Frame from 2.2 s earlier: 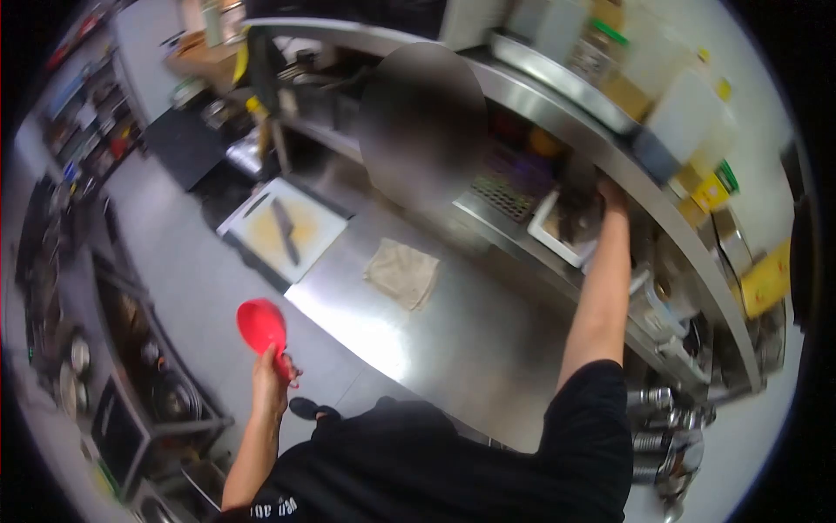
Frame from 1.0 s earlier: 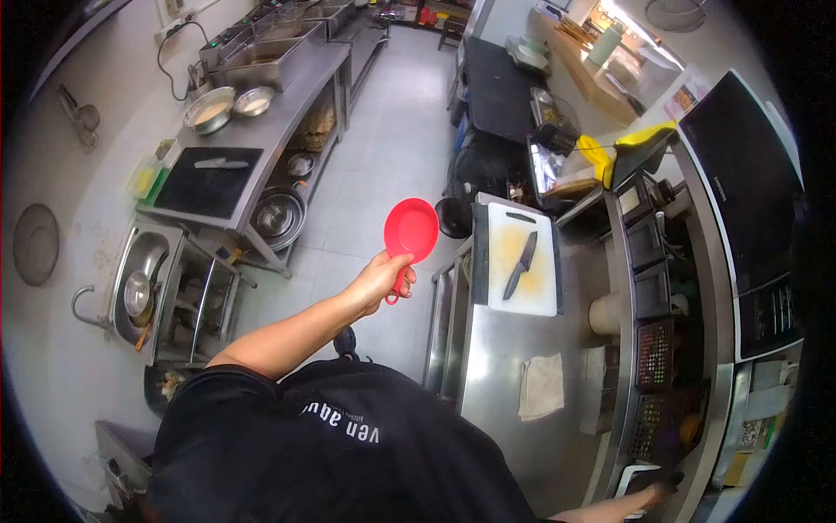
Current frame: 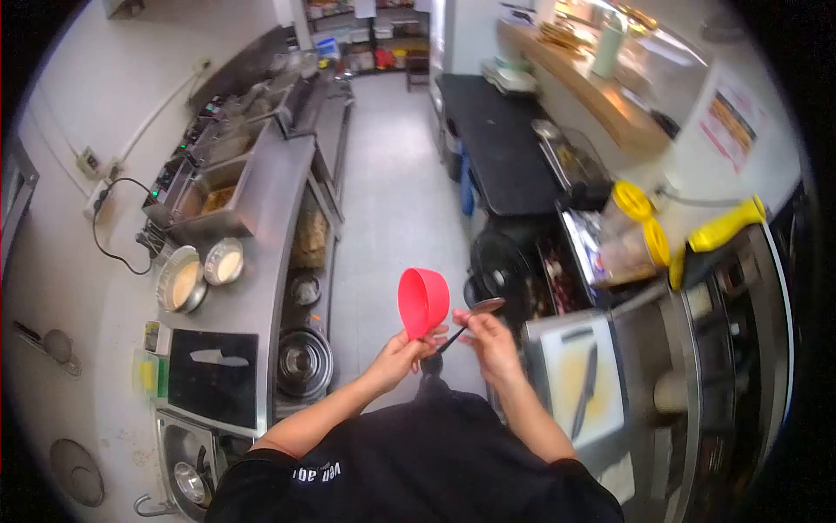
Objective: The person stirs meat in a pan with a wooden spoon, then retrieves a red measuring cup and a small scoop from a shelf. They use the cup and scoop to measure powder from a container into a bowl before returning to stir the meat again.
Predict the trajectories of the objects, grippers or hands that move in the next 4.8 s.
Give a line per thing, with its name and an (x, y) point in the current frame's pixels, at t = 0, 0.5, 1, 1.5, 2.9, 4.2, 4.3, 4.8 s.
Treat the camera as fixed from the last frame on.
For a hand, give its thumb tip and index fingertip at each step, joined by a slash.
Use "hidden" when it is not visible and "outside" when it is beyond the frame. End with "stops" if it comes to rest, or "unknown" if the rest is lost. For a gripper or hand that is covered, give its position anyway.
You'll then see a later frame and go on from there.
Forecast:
large red measuring cup: (423, 301) (349, 165) (365, 86) (390, 47) (361, 32) (331, 49) (329, 47) (333, 37)
metal spoon: (470, 320) (369, 152) (377, 80) (397, 43) (363, 29) (328, 46) (327, 43) (330, 35)
yellow and black pot holder: hidden hidden (323, 63) (323, 63) (323, 63) (323, 69) (322, 54) (337, 32)
left hand: (422, 338)/(432, 337) (362, 172)/(367, 170) (368, 86)/(368, 92) (385, 46)/(386, 52) (321, 44)/(319, 49) (326, 63)/(321, 64) (323, 49)/(320, 49) (330, 27)/(323, 26)
right hand: (474, 315)/(466, 318) (368, 156)/(359, 163) (368, 82)/(365, 88) (388, 46)/(381, 49) (363, 28)/(365, 29) (331, 43)/(330, 45) (329, 41)/(329, 43) (334, 34)/(330, 35)

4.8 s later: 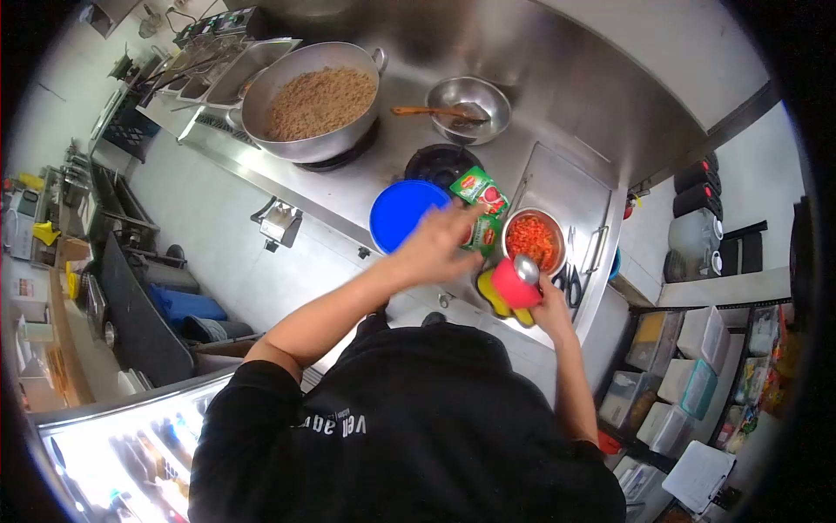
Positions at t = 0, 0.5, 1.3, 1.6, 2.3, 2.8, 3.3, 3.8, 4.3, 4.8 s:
large red measuring cup: (515, 284) (516, 304) (437, 249) (436, 253) stops
metal spoon: (528, 272) (531, 291) (451, 242) (452, 240) (452, 240) (452, 240) (452, 240) (452, 240) (452, 239) (465, 245)
white plastic tub of powder: (408, 228) (407, 239) (379, 226) (379, 227) (375, 225) (378, 215) (387, 204) (389, 203) (383, 208) (383, 208)
round blue lid: (409, 217) (406, 226) (380, 213) (383, 213) (388, 210) (387, 197) (560, 161) (573, 219) stops
left hand: (476, 252)/(480, 203) (399, 196)/(393, 183) (344, 182)/(347, 175) (363, 184)/(365, 171) (351, 182)/(355, 173) (343, 171)/(364, 180) (356, 179)/(356, 178) (355, 178)/(356, 179) (351, 225)/(351, 230) (441, 266)/(444, 276)
right hand: (521, 294)/(529, 274) (537, 308)/(542, 295) (460, 262)/(466, 243) (435, 191)/(435, 189) (372, 154)/(393, 164) (381, 126)/(392, 145) (558, 140)/(575, 158) (480, 228)/(485, 227) (459, 245)/(466, 242) (467, 250)/(475, 248)

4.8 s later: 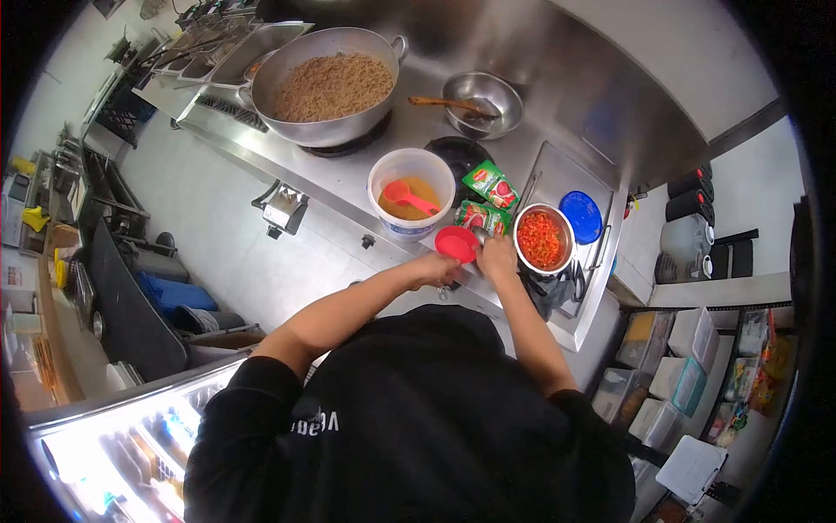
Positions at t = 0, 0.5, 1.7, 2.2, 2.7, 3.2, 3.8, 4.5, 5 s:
large red measuring cup: (456, 245) (483, 188) (372, 137) (376, 138) (385, 129) (368, 144) (402, 188) (390, 143) (391, 146)
small red scoop: (398, 194) (398, 194) (401, 193) (414, 208) (407, 211) (421, 193) (411, 177) (411, 188) (413, 189)
left hand: (458, 256)/(458, 266) (488, 230)/(490, 230) (373, 175)/(368, 169) (389, 177)/(379, 169) (396, 165)/(388, 166) (354, 165)/(359, 175) (388, 196)/(390, 214) (389, 186)/(380, 181) (387, 193)/(383, 182)
right hand: (482, 241)/(490, 240) (491, 225)/(483, 226) (410, 199)/(414, 200) (419, 215)/(424, 213) (416, 204)/(419, 217) (457, 202)/(454, 215) (437, 216)/(427, 189) (413, 196)/(419, 197) (406, 204)/(412, 206)

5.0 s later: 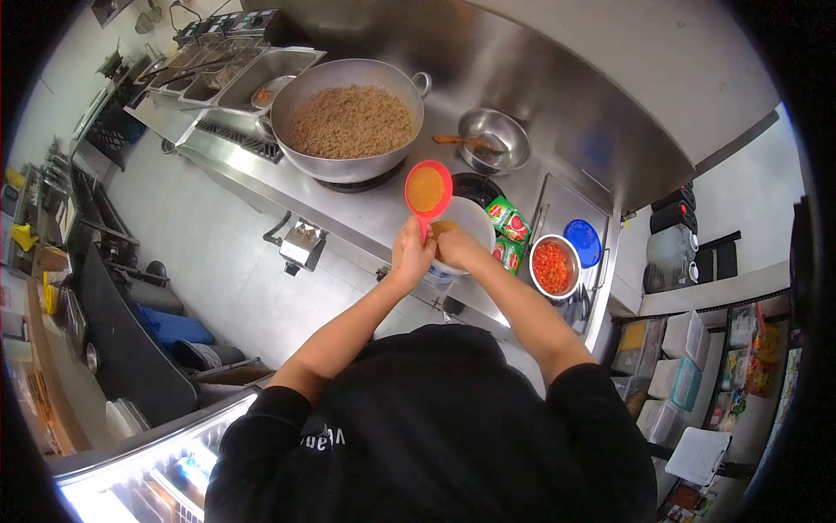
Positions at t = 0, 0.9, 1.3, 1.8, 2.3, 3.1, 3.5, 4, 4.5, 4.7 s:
large red measuring cup: (428, 188) (423, 182) (435, 198) (429, 192) (421, 189) (434, 205) (443, 217) (445, 219) (439, 194) (442, 194)
small red scoop: (447, 229) (459, 233) (462, 232) (448, 240) (435, 247) (469, 229) (468, 211) (470, 202) hidden hidden
left hand: (428, 235)/(426, 225) (416, 225)/(416, 218) (424, 239)/(423, 234) (427, 235)/(424, 228) (422, 234)/(418, 225) (426, 245)/(420, 240) (438, 249)/(432, 251) (432, 248)/(430, 249) (430, 236)/(425, 230) (432, 236)/(427, 229)
right hand: (440, 244)/(444, 244) (494, 234)/(493, 246) (481, 234)/(482, 243) (451, 234)/(457, 232) (436, 239)/(441, 246) (506, 232)/(506, 246) (490, 235)/(487, 221) (497, 242)/(493, 222) (448, 233)/(451, 233) (439, 240)/(438, 238)

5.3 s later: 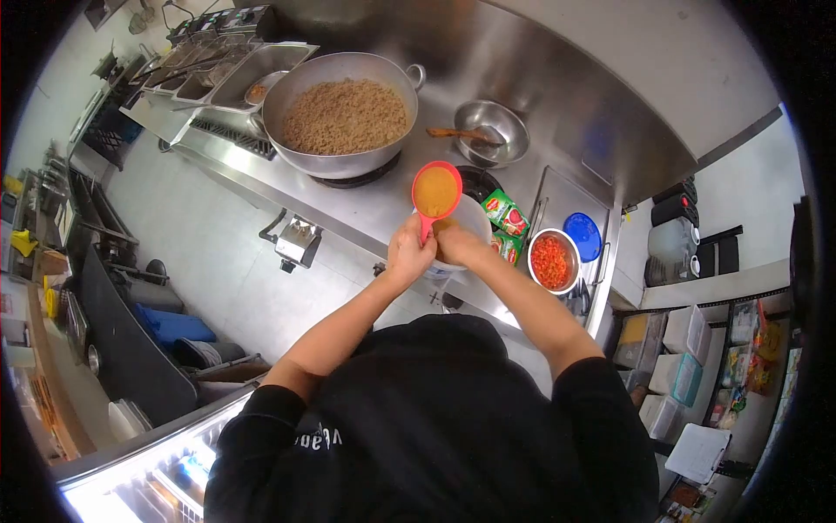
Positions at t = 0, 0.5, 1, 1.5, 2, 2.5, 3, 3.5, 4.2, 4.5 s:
large red measuring cup: (436, 190) (433, 178) (421, 190) (429, 209) (438, 216) (422, 194) stops
small red scoop: hidden hidden (454, 228) (462, 203) (453, 198) (442, 219) hidden hidden hidden (427, 240)
left hand: (428, 232)/(426, 225) (422, 220)/(422, 210) (410, 228)/(407, 224) (423, 240)/(414, 238) (428, 246)/(424, 235) (415, 237)/(411, 231) (418, 243)/(414, 230) stops
right hand: (440, 245)/(443, 243) (431, 230)/(432, 238) (494, 231)/(489, 241) (492, 224)/(484, 223) (483, 241)/(474, 215) (455, 228)/(460, 232) (443, 224)/(444, 226) (428, 231)/(429, 224) (419, 239)/(422, 237) (452, 229)/(453, 238)

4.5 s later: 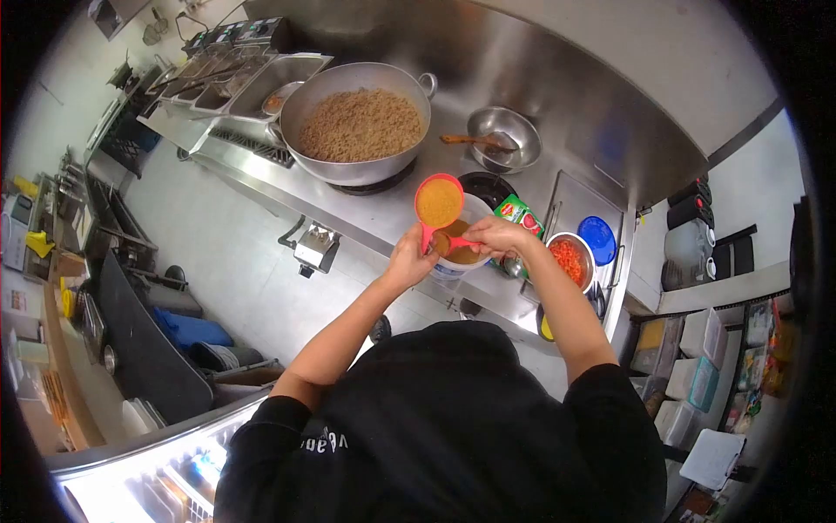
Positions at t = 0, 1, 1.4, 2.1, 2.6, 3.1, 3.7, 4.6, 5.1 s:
large red measuring cup: (439, 201) (441, 215) (456, 223) (453, 223) (453, 220) (455, 219) (452, 218) (452, 231) (446, 233)
small red scoop: (441, 243) (479, 206) (471, 209) (479, 202) (457, 219) (458, 215) (463, 220) (488, 214) (453, 222)
left hand: (435, 245)/(430, 234) (434, 256)/(427, 249) (449, 256)/(442, 244) (440, 258)/(435, 250) (442, 255)/(436, 243) (441, 256)/(436, 244) (441, 254)/(434, 246) (432, 263)/(426, 257) (429, 261)/(422, 259)
right hand: (466, 232)/(467, 241) (515, 221)/(509, 230) (492, 238)/(490, 227) (505, 233)/(500, 221) (482, 250)/(479, 237) (484, 249)/(481, 233) (487, 254)/(484, 237) (510, 244)/(510, 237) (485, 252)/(480, 238)

